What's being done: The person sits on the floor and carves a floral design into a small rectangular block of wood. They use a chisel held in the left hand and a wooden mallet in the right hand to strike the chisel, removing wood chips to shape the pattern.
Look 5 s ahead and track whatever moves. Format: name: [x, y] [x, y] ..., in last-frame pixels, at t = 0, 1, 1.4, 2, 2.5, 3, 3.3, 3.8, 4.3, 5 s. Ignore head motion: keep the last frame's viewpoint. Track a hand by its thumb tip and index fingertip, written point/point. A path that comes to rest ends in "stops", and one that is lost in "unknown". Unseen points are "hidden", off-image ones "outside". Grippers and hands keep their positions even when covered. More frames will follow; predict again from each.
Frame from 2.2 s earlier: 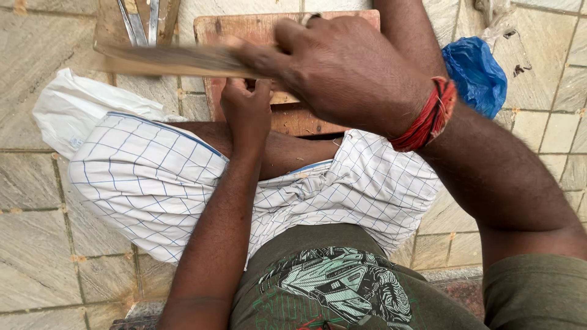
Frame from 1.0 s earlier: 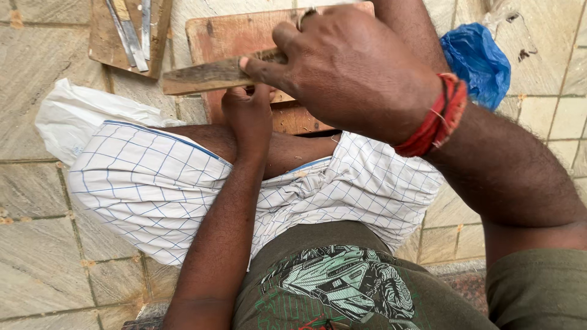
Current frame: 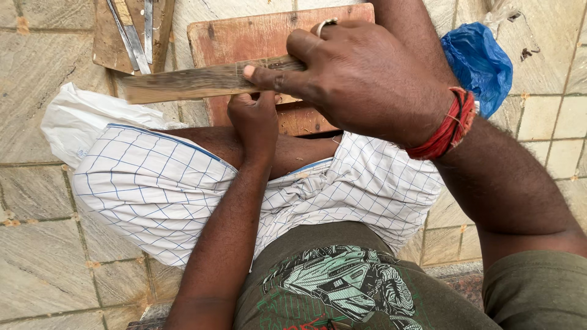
long wooden mallet: [238, 78] [403, 56] [410, 66] [415, 68] [418, 69] [392, 74] [437, 77] [391, 69] [454, 75] [387, 77]
thin dark metal chisel: hidden [256, 78] [315, 45] [343, 69] [344, 75] [340, 85] [342, 79] [344, 75] [342, 74] [332, 72]
left hand: [269, 86]/[269, 93] [266, 76]/[245, 51] [310, 52]/[327, 7] [325, 70]/[335, 69] [327, 73]/[336, 76] [327, 80]/[335, 84] [325, 78]/[335, 81] [328, 76]/[336, 78] [325, 77]/[333, 79] [320, 76]/[329, 76]
right hand: [305, 80]/[261, 66] [403, 115]/[398, 92] [408, 120]/[402, 97] [407, 122]/[407, 96] [404, 123]/[410, 97] [388, 129]/[407, 103] [392, 133]/[415, 107] [381, 125]/[405, 99] [399, 127]/[426, 102] [369, 137]/[392, 107]

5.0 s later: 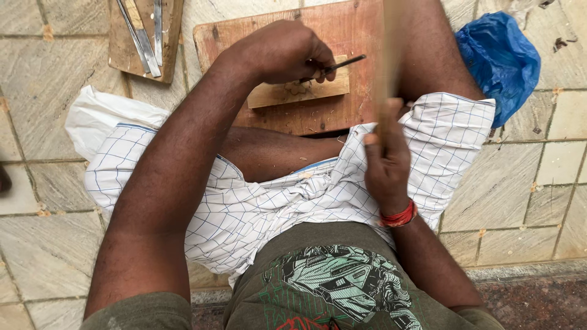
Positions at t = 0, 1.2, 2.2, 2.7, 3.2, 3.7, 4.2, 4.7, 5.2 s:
long wooden mallet: [388, 73] [451, 74] [398, 90] [464, 145] [402, 106] [451, 137] [412, 116] [440, 130] [432, 106]
thin dark metal chisel: [332, 68] [346, 104] [336, 106] [338, 106] [336, 108] [335, 107] [333, 107] [332, 104] [322, 111]
left hand: [319, 73]/[329, 72] [368, 109]/[362, 117] [359, 107]/[349, 118] [357, 113]/[350, 120] [358, 113]/[348, 123] [355, 112]/[345, 121] [354, 110]/[346, 121] [352, 111]/[339, 121] [323, 73]/[322, 78]
right hand: [369, 137]/[393, 105] [403, 159]/[424, 126] [357, 161]/[370, 142] [363, 161]/[376, 151] [372, 157]/[370, 153] [372, 162]/[375, 149] [358, 161]/[360, 160] [359, 169]/[357, 163] [369, 154]/[367, 154]

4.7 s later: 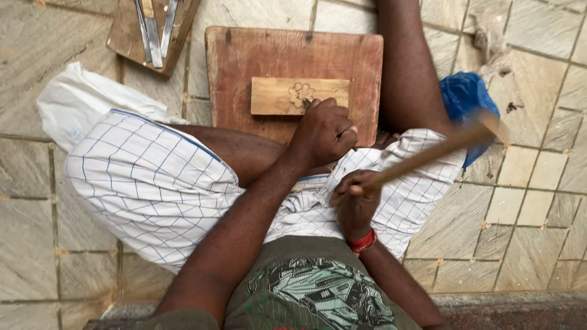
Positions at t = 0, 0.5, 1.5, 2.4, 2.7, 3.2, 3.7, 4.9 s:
long wooden mallet: [422, 158] [415, 138] [315, 244] [304, 206] [304, 201] [309, 209] [307, 209] [310, 224]
thin dark metal chisel: [330, 125] [320, 130] [300, 139] [294, 144] [300, 145] stops
left hand: [348, 133]/[334, 140] [332, 95]/[325, 100] [295, 150]/[312, 137] [290, 153]/[309, 140] [295, 158]/[311, 144] stops
right hand: [351, 186]/[346, 180] [360, 173]/[354, 173] [340, 209]/[363, 212] [347, 180]/[353, 173] [345, 174]/[349, 169] [343, 182]/[353, 171] [346, 175]/[354, 169] [345, 180]/[351, 173]

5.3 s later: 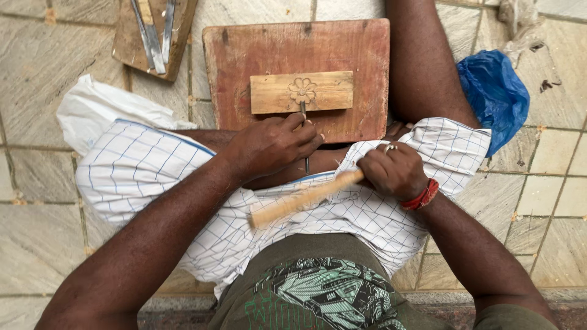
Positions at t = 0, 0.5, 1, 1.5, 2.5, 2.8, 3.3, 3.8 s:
long wooden mallet: [314, 196] [304, 177] [301, 230] [296, 182] [291, 168] [289, 166] [356, 135] [435, 65]
thin dark metal chisel: [305, 137] [301, 133] [303, 135] [301, 136] [299, 129] [298, 129] [238, 78] [259, 115]
left hand: [299, 149]/[318, 135] [297, 148]/[314, 134] [294, 147]/[315, 134] [293, 148]/[316, 134] [292, 148]/[313, 128] [294, 151]/[313, 127] [254, 78]/[256, 68] [258, 105]/[259, 93]
right hand: [347, 171]/[366, 162] [347, 169]/[361, 168] [338, 176]/[352, 171] [333, 177]/[351, 167] [331, 169]/[347, 164] [327, 179]/[346, 166] [349, 152]/[369, 146] [387, 123]/[391, 112]

